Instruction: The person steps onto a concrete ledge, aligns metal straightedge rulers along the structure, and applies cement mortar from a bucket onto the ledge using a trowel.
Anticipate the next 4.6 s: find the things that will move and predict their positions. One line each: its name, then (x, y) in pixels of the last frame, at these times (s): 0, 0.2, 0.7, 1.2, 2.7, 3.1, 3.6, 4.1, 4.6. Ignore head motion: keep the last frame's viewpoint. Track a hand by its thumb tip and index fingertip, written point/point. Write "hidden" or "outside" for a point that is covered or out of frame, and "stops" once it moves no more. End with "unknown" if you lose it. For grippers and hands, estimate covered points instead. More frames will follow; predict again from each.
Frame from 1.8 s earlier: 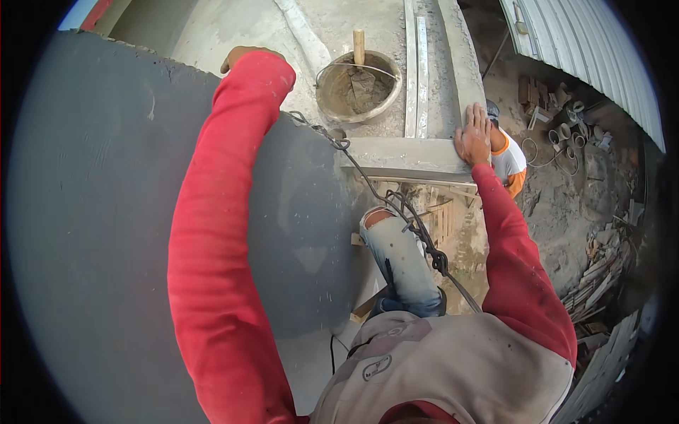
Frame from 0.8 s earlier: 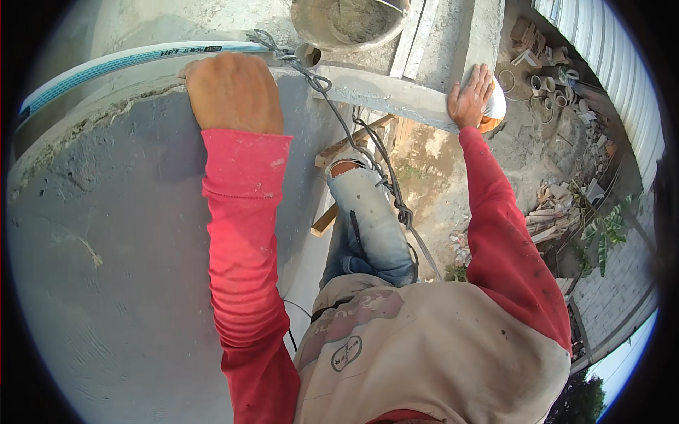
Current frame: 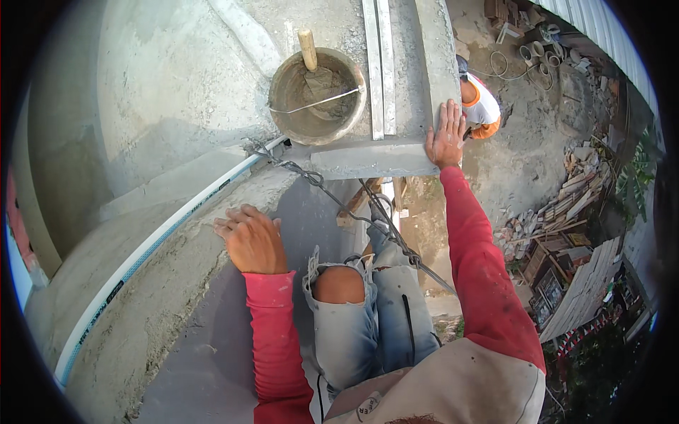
left hand: (269, 221)/(241, 213) (271, 221)/(245, 207) (274, 229)/(255, 220) (272, 242)/(251, 218) (223, 356)/(219, 311) (214, 363)/(207, 318) (218, 365)/(207, 313) unknown

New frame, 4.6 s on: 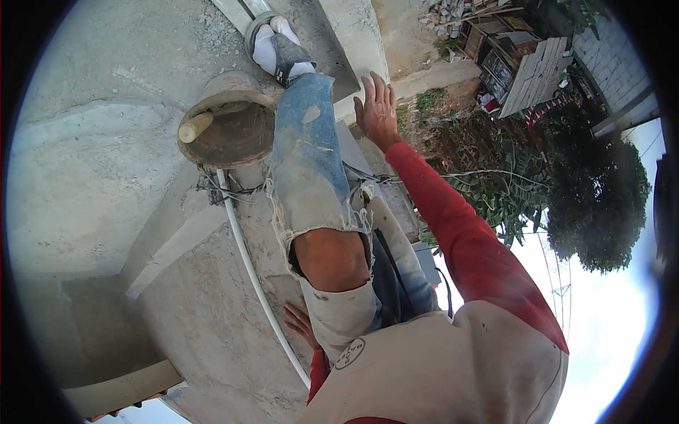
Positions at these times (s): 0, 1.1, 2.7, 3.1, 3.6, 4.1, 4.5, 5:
right hand: (356, 100)/(367, 77) (369, 173)/(371, 172) outside outside outside (139, 79)/(150, 85) (138, 50)/(141, 53) (227, 42)/(225, 37)

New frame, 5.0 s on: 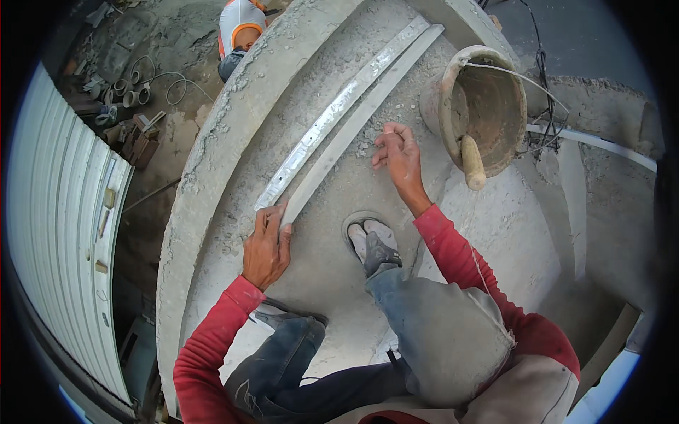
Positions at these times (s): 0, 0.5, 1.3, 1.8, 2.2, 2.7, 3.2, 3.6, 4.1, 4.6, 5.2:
long metal straightedge: (345, 136) (316, 184) (313, 218) (173, 114) (189, 130) (188, 135) (181, 161) (173, 173) (173, 174) (177, 160) (184, 140)
left hand: (289, 226)/(282, 200) (265, 279)/(255, 257) (285, 267)/(288, 249) (166, 135)/(164, 116) (185, 145)/(184, 128) (186, 151)/(183, 136) (191, 142)/(185, 132) (193, 139)/(186, 127) (193, 140)/(186, 127) (193, 139)/(187, 127) (185, 151)/(178, 138)
right hand: (386, 126)/(382, 126) (358, 125)/(336, 132) (378, 161)/(360, 169) (361, 211)/(369, 216) (368, 211)/(374, 216) (345, 208)/(352, 212) (336, 194)/(343, 196) (333, 196)/(341, 196) (337, 193)/(344, 195) (337, 196)/(343, 197) (329, 205)/(334, 206)

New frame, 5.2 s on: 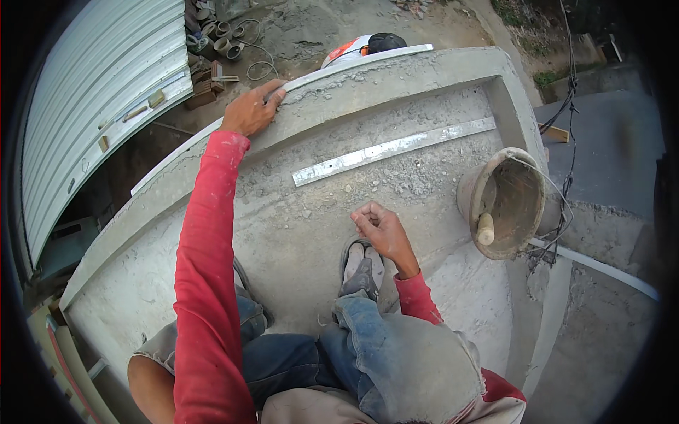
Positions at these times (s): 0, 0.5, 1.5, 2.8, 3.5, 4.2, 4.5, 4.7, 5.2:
wooden-handled trowel: (486, 220) (486, 220) (486, 220) (478, 223) (494, 195) (421, 116) (415, 94) (386, 109) (399, 112)
mortar bucket: (503, 202) (503, 202) (506, 203) (480, 202) stops
left hand: (283, 92)/(281, 83) (286, 91)/(281, 82) (303, 134)/(280, 83) (291, 138)/(279, 83) stops
right hand: (355, 214)/(356, 220) (354, 215)/(356, 219) (535, 244)/(539, 222) (490, 233)/(492, 250) (508, 226)/(492, 219) (424, 124)/(414, 133) (414, 96)/(409, 111) (398, 114)/(396, 129) (405, 117)/(401, 132)

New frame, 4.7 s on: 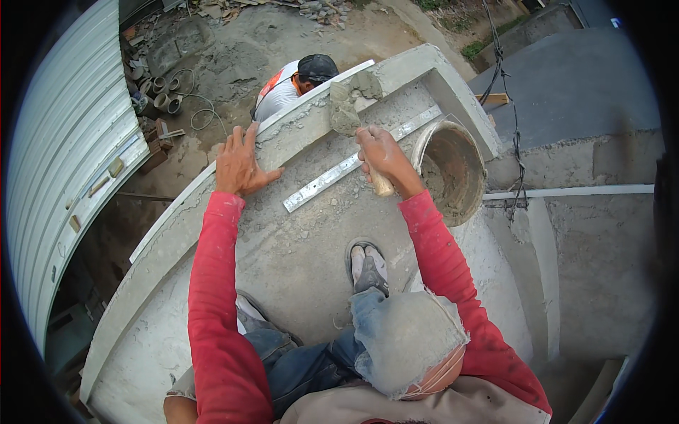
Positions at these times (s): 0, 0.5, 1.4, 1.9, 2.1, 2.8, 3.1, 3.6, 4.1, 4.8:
wooden-handled trowel: (352, 125) (363, 125) (370, 106) (476, 180) (464, 187) (445, 206) (458, 208) (411, 114) (351, 123) (345, 135)
right hand: (363, 126)/(363, 140) (369, 127)/(368, 141) (371, 110)/(370, 125) (488, 198)/(492, 200) (466, 193)/(469, 189) (460, 211)/(465, 220) (478, 218)/(473, 225) (408, 138)/(412, 139) (357, 129)/(357, 141) (356, 139)/(361, 148)

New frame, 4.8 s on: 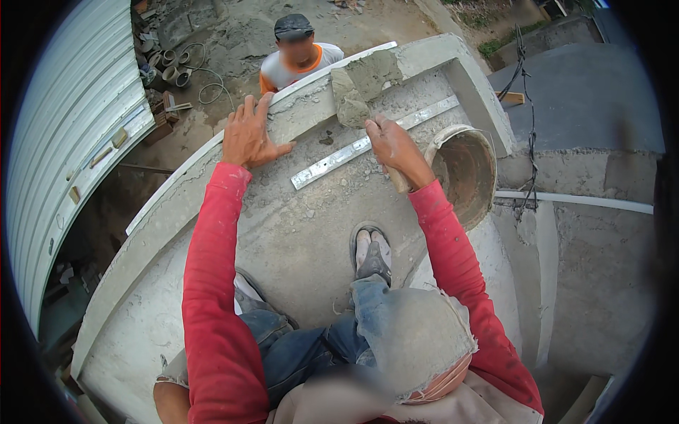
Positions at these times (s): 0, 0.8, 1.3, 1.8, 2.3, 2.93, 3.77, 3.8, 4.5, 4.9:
wooden-handled trowel: (360, 114) (401, 83) (412, 70) (410, 62) (424, 68) (388, 87) (439, 72) (438, 72) (412, 92) (423, 90)
right hand: (372, 119)/(376, 130) (408, 89)/(408, 104) (426, 77)/(434, 76) (424, 69)/(429, 63) (430, 78)/(437, 74) (395, 93)/(400, 107) (443, 80)/(454, 77) (442, 80)/(453, 76) (424, 103)/(430, 96) (428, 102)/(437, 105)

